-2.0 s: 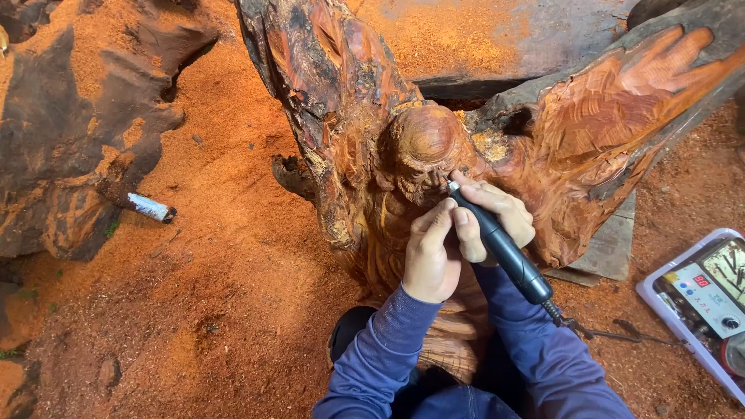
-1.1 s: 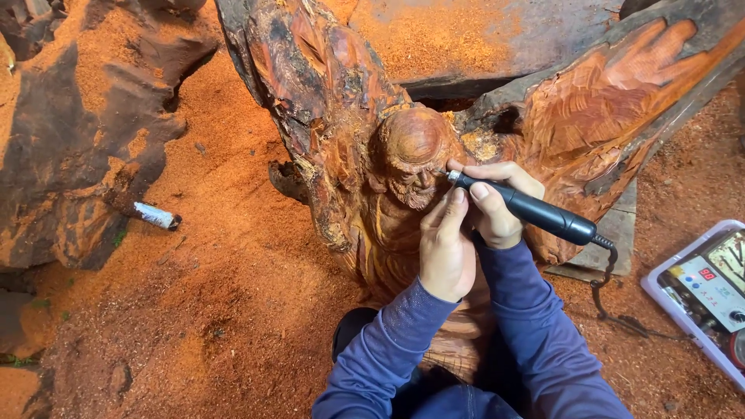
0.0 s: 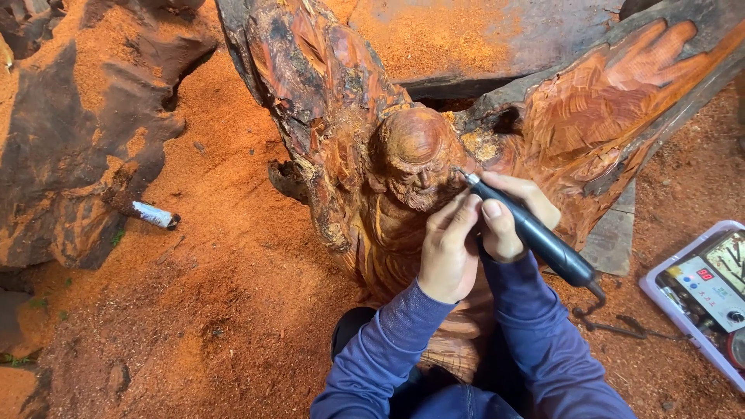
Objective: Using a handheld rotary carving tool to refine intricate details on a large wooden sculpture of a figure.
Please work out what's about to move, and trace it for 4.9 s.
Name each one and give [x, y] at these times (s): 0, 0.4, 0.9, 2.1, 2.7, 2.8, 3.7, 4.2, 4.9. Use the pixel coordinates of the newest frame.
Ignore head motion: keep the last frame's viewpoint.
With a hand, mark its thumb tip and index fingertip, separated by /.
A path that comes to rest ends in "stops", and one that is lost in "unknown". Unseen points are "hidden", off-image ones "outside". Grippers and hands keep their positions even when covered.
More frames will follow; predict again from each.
black rotary carving tool: [533, 233] [600, 260] [594, 295] [585, 326] [687, 291] [699, 299] [716, 247] [546, 242] [493, 229]
left hand: [475, 197]/[490, 192] [459, 298]/[445, 331] [460, 332]/[450, 341] [407, 297]/[409, 304] [307, 152]/[259, 77] [325, 146]/[272, 74] [304, 118]/[259, 65] [481, 211]/[504, 203] [442, 183]/[455, 201]
right hand: [489, 201]/[492, 170] [575, 220]/[581, 190] [563, 252]/[567, 224] [541, 270]/[547, 250] [639, 234]/[627, 208] [659, 247]/[643, 221] [654, 190]/[659, 164] [498, 196]/[507, 169] [445, 188]/[448, 168]

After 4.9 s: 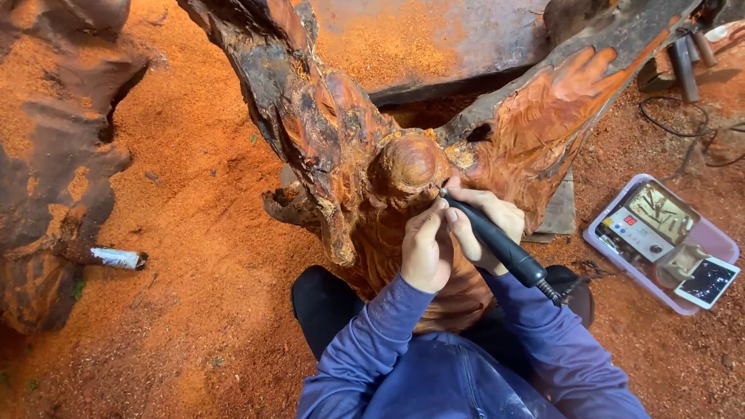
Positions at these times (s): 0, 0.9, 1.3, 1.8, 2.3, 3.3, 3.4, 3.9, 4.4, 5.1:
black rotary carving tool: [494, 239] [495, 236] [493, 233] [506, 199] [492, 190] [494, 200] [491, 211] [488, 221] [454, 223] [467, 220]
left hand: [440, 201]/[456, 217] [438, 201]/[454, 211] [436, 201]/[450, 217] [442, 199]/[461, 198] [425, 191]/[444, 191] [430, 195]/[444, 197] [426, 200]/[440, 203] [424, 205]/[437, 215] [405, 200]/[408, 215] [416, 197]/[422, 210]
right hand: [447, 208]/[447, 190] [446, 205]/[445, 186] [444, 202]/[442, 186] [456, 191]/[451, 184] [437, 188]/[436, 180] [439, 196]/[437, 183] [435, 204]/[432, 188] [430, 203]/[428, 193] [400, 206]/[400, 192] [411, 201]/[414, 190]

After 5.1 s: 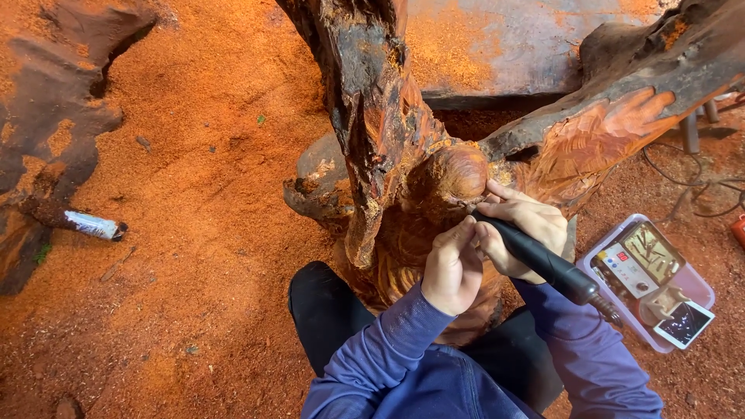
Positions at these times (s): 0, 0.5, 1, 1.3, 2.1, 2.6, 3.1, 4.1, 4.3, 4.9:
black rotary carving tool: [533, 254] [521, 266] [534, 265] [515, 278] [530, 274] [522, 280] [533, 277] [553, 259] stops
left hand: [472, 217]/[481, 233] [465, 224]/[472, 242] [470, 223]/[482, 242] [459, 231]/[467, 249] [468, 228]/[479, 244] [462, 233]/[467, 251] [472, 231]/[481, 248] [483, 223]/[500, 230] [481, 226]/[496, 234] [480, 226]/[495, 235]
right hand: [476, 223]/[479, 212] [465, 231]/[468, 217] [478, 227]/[478, 216] [465, 240]/[470, 227] [478, 234]/[478, 221] [472, 240]/[476, 225] [482, 237]/[483, 223] [497, 225]/[496, 213] stops

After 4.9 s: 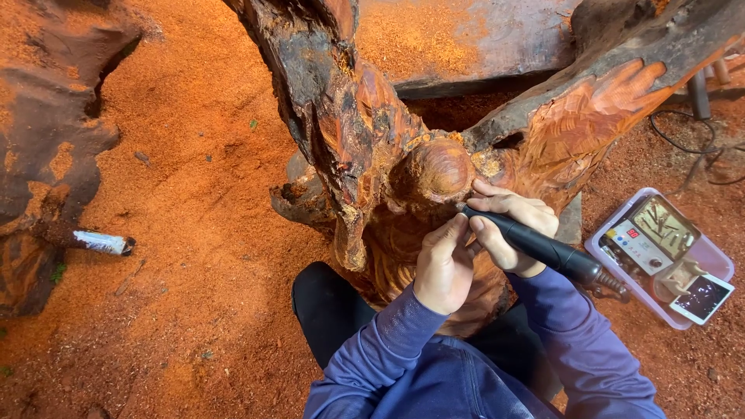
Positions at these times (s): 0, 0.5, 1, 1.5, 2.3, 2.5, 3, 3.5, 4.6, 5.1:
black rotary carving tool: [532, 243] [482, 266] [468, 257] [464, 261] [460, 264] [467, 261] [462, 255] [469, 254] [480, 256] [470, 271]
left hand: [460, 217]/[475, 225] [433, 204]/[440, 229] [426, 215]/[431, 237] [428, 222]/[469, 203] [428, 219]/[464, 201] [435, 216]/[441, 243] [432, 214]/[436, 242] [433, 209]/[434, 233] [438, 216]/[447, 230] [433, 223]/[434, 239]
right hand: [474, 214]/[472, 206] [433, 230]/[438, 214] [409, 223]/[415, 208] [404, 224]/[411, 210] [405, 217]/[412, 205] [407, 216]/[415, 204] [400, 214]/[409, 201] [411, 213]/[420, 199] [424, 216]/[436, 203] [417, 228]/[427, 215]

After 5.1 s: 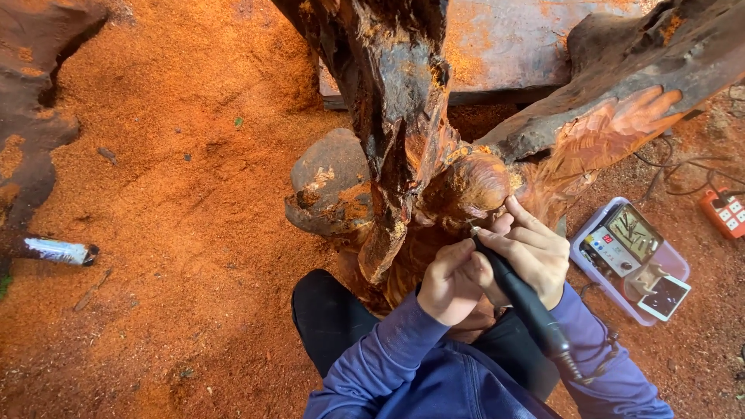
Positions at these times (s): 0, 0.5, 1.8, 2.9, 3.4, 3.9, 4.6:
black rotary carving tool: [521, 296] [499, 295] [504, 300] [517, 304] [527, 308] [530, 319] [529, 316]
left hand: [468, 241]/[475, 259] [455, 238]/[452, 260] [476, 236]/[468, 260] [479, 247]/[481, 268] [479, 251]/[489, 269] [494, 260]/[503, 282] [491, 258]/[493, 274]
right hand: [472, 252]/[478, 237] [462, 245]/[468, 234] [474, 244]/[480, 240] [483, 256]/[491, 242] [492, 269]/[500, 248] [493, 285]/[502, 259] [492, 290]/[496, 262]

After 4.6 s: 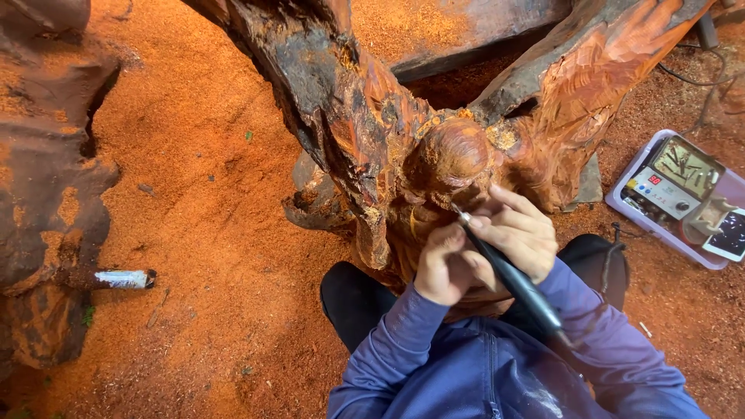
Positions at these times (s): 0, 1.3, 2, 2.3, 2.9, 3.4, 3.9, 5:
black rotary carving tool: [510, 275] [528, 195] [532, 194] [540, 195] [541, 203] [579, 190] [571, 162] [649, 178]
left hand: [467, 224]/[470, 239] [455, 174]/[470, 188] [458, 180]/[469, 191] [464, 183]/[475, 189] [469, 186]/[482, 187] [502, 188]/[517, 185] [492, 175]/[506, 170] [584, 182]/[567, 147]
right hand: [467, 255]/[468, 227] [465, 185]/[460, 169] [470, 184]/[465, 169] [478, 184]/[471, 169] [480, 192]/[473, 170] [528, 185]/[507, 168] [513, 166]/[495, 157] [684, 194]/[616, 142]

